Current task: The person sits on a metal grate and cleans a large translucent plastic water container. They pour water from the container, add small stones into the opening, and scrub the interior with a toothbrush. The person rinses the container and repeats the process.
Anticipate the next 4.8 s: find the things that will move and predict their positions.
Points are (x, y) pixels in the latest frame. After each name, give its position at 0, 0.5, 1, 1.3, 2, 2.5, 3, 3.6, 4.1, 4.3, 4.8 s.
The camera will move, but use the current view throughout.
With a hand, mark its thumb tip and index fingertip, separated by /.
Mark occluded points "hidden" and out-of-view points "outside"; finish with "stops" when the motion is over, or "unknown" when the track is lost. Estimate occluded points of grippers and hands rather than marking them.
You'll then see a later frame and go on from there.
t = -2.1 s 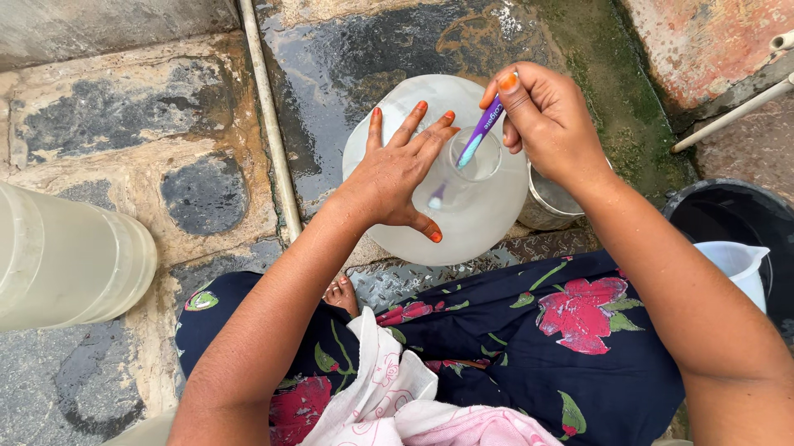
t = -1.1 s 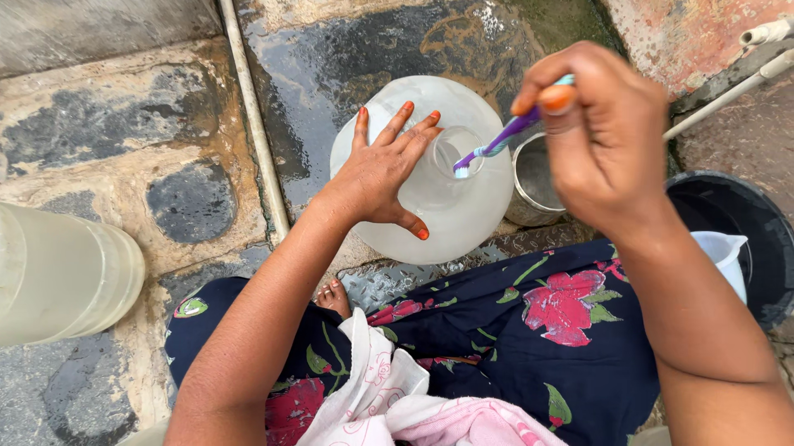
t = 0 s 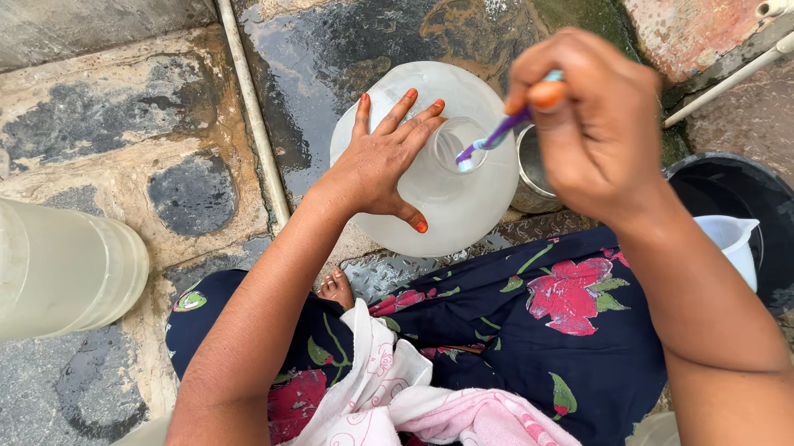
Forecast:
purple and teal toothbrush: (496, 136) (485, 139) (479, 142) (476, 144) (470, 147) (461, 137) (452, 128) (473, 120) (475, 129) (529, 122) (523, 114)
left hand: (413, 241)/(441, 117) (407, 239)/(442, 116) (409, 240)/(447, 125) (414, 250)/(453, 147) (413, 243)/(448, 125) (416, 247)/(453, 150) (447, 182)/(424, 100) (430, 209)/(442, 108) stops
right hand: (521, 87)/(523, 107) (513, 98)/(506, 113) (451, 161)/(455, 150) (443, 158)/(450, 149) (481, 87)/(471, 112) (449, 167)/(451, 155) (469, 78)/(456, 98) (491, 54)/(481, 81) (495, 67)/(484, 91) (587, 56)/(559, 84) (582, 43)/(551, 81)

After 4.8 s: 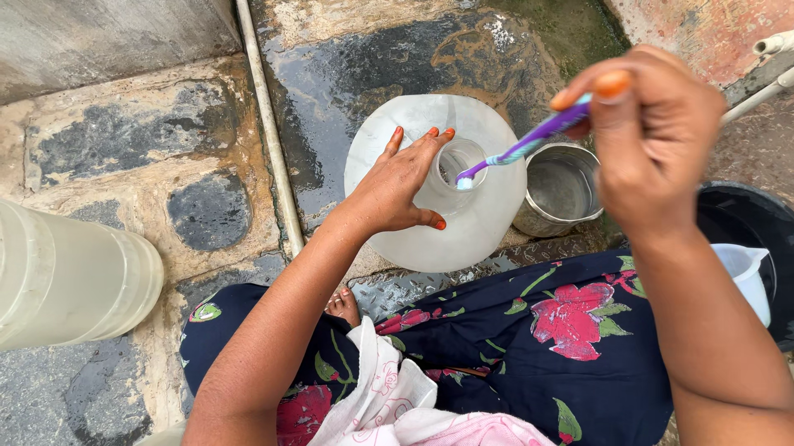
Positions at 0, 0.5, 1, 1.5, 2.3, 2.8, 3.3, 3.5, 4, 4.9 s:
purple and teal toothbrush: (528, 144) (509, 154) (488, 156) (481, 165) (544, 183) (528, 171) (488, 181) (508, 185) (498, 181) (486, 177)
left hand: (441, 234)/(451, 130) (440, 232)/(450, 131) (442, 233)/(454, 129) (443, 234)/(457, 131) (442, 236)/(461, 136) (441, 238)/(461, 139) (444, 239)/(464, 138) (442, 241)/(465, 143) (447, 246)/(465, 186) (449, 250)/(466, 150)
right hand: (583, 83)/(555, 114) (537, 120)/(528, 132) (500, 126)/(498, 134) (481, 130)/(483, 142) (585, 176)/(564, 177) (560, 151)/(544, 161) (489, 163)/(494, 163) (516, 172)/(517, 176) (457, 197)/(462, 184) (485, 129)/(482, 147)

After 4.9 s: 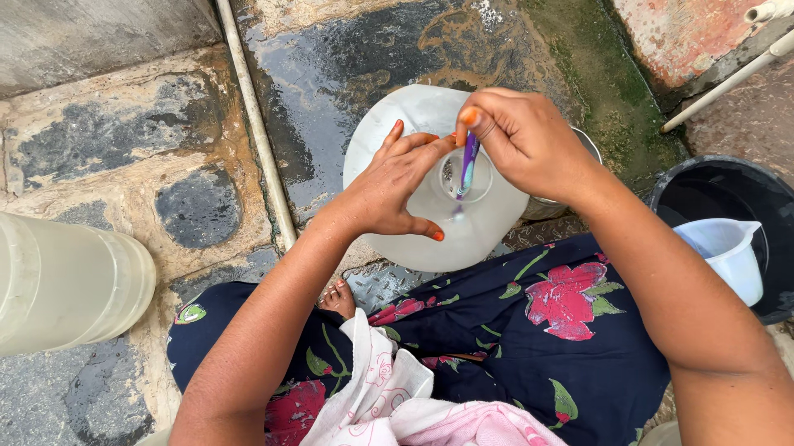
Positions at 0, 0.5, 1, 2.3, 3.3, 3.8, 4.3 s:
purple and teal toothbrush: (468, 167) (443, 143) (435, 176) (485, 163) (510, 178) (506, 192) hidden
large translucent plastic water container: (435, 178) (424, 171) (404, 176) (409, 174) (421, 170) (419, 178) (427, 179)
left hand: (438, 243)/(450, 140) (449, 195)/(445, 128) (426, 227)/(438, 150) (426, 230)/(441, 135) (425, 223)/(444, 146) (433, 222)/(455, 151) (435, 231)/(456, 184)
right hand: (464, 118)/(464, 137) (463, 121)/(459, 123) (440, 148)/(437, 151) (515, 135)/(512, 145) (535, 170)/(533, 175) (534, 183)/(529, 189) (447, 207)/(443, 196)

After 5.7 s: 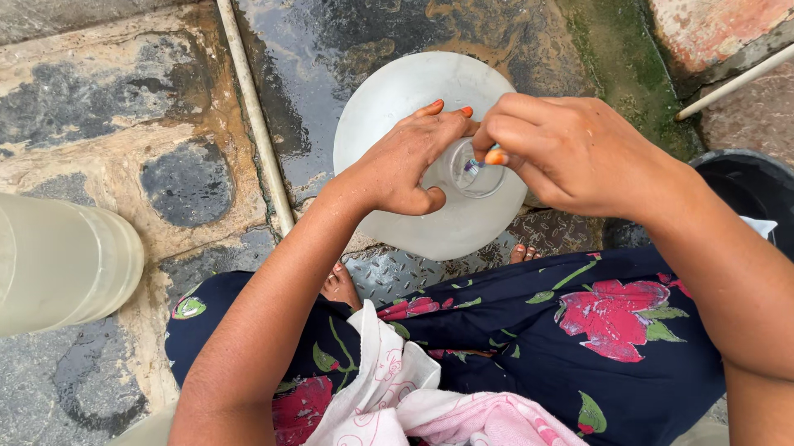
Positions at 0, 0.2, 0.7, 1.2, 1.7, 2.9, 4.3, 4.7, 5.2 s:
purple and teal toothbrush: (475, 165) (474, 158) (471, 140) (467, 124) (471, 144) (472, 103) (483, 117) (472, 112) (481, 112)
large translucent plastic water container: (431, 156) (432, 153) (440, 155) (431, 134) (430, 164) (419, 150) (426, 148) (426, 149) (432, 155)
left hand: (430, 198)/(475, 128) (433, 200)/(477, 128) (437, 199)/(472, 151) (468, 169)/(456, 91) (465, 194)/(472, 108) (463, 159)/(443, 85) (472, 162)/(448, 90) (476, 163)/(456, 94) (484, 180)/(459, 77)
right hand: (498, 160)/(490, 147) (507, 181)/(487, 166) (455, 159)/(465, 152) (528, 65)/(493, 86) (497, 93)/(475, 115) (538, 36)/(504, 64) (520, 37)/(493, 69) (519, 29)/(499, 70) (534, 45)/(507, 75)

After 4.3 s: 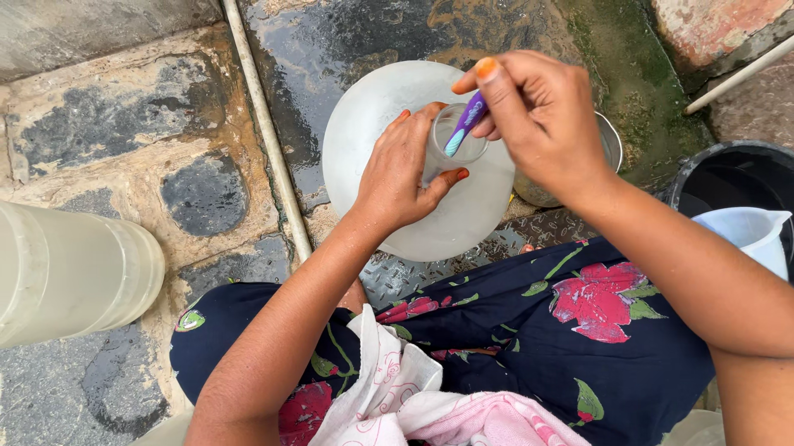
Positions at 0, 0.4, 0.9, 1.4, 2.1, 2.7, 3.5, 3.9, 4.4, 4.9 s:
purple and teal toothbrush: (462, 130) (453, 125) (461, 125) (466, 137) (456, 137) (470, 144) (508, 127) (519, 126) (485, 143) (477, 157)
large translucent plastic water container: (418, 160) (418, 161) (422, 167) (420, 170) (421, 169) (422, 171) (410, 170) (409, 174) (421, 169) (435, 166)
left hand: (464, 172)/(438, 104) (468, 173)/(444, 108) (474, 189)/(446, 92) (441, 179)/(446, 98) (434, 158)/(456, 112) (440, 163)/(462, 121) (425, 156)/(452, 114) (429, 161)/(457, 121) (436, 157)/(464, 117) (442, 160)/(466, 120)
right hand: (490, 54)/(471, 84) (491, 47)/(478, 85) (506, 61)/(487, 89) (532, 76)/(502, 106) (500, 98)/(484, 108) (509, 77)/(485, 98) (619, 48)/(562, 76) (613, 47)/(576, 77) (530, 85)/(513, 109) (490, 96)/(485, 122)

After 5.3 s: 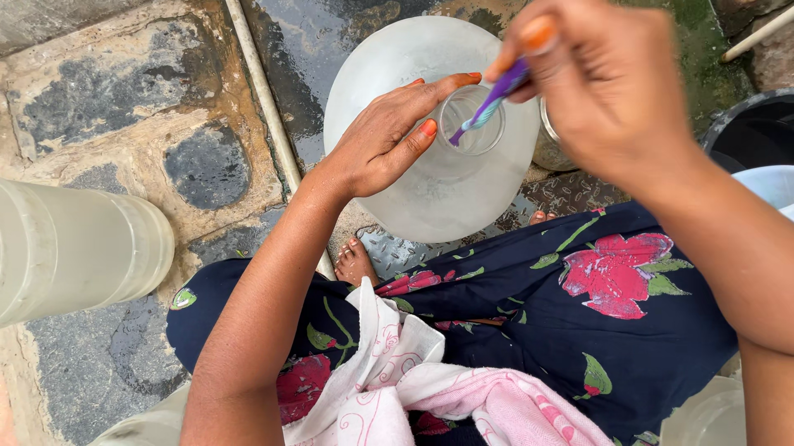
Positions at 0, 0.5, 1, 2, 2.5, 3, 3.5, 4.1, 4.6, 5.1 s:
purple and teal toothbrush: (489, 107) (559, 105) (587, 109) (495, 134) (471, 134) (465, 138) (460, 140) (451, 125) (453, 149) (458, 74)
large translucent plastic water container: (432, 129) (431, 128) (437, 131) (424, 133) (419, 134) (431, 131) (428, 132) (397, 121) (408, 122) (395, 99)
left hand: (437, 127)/(467, 78) (446, 140)/(475, 85) (452, 138)/(483, 83) (458, 205)/(479, 91) (461, 181)/(464, 87) (446, 175)/(466, 94) (470, 174)/(462, 88) (421, 177)/(453, 109) (448, 185)/(462, 97) (456, 157)/(422, 55)
right hand: (520, 37)/(506, 67) (601, 49)/(576, 81) (621, 80)/(594, 103) (539, 91)/(537, 114) (478, 85)/(488, 105) (468, 96)/(476, 114) (462, 89)/(471, 91) (467, 98)/(456, 106) (440, 129)/(452, 123) (542, 28)/(509, 39)

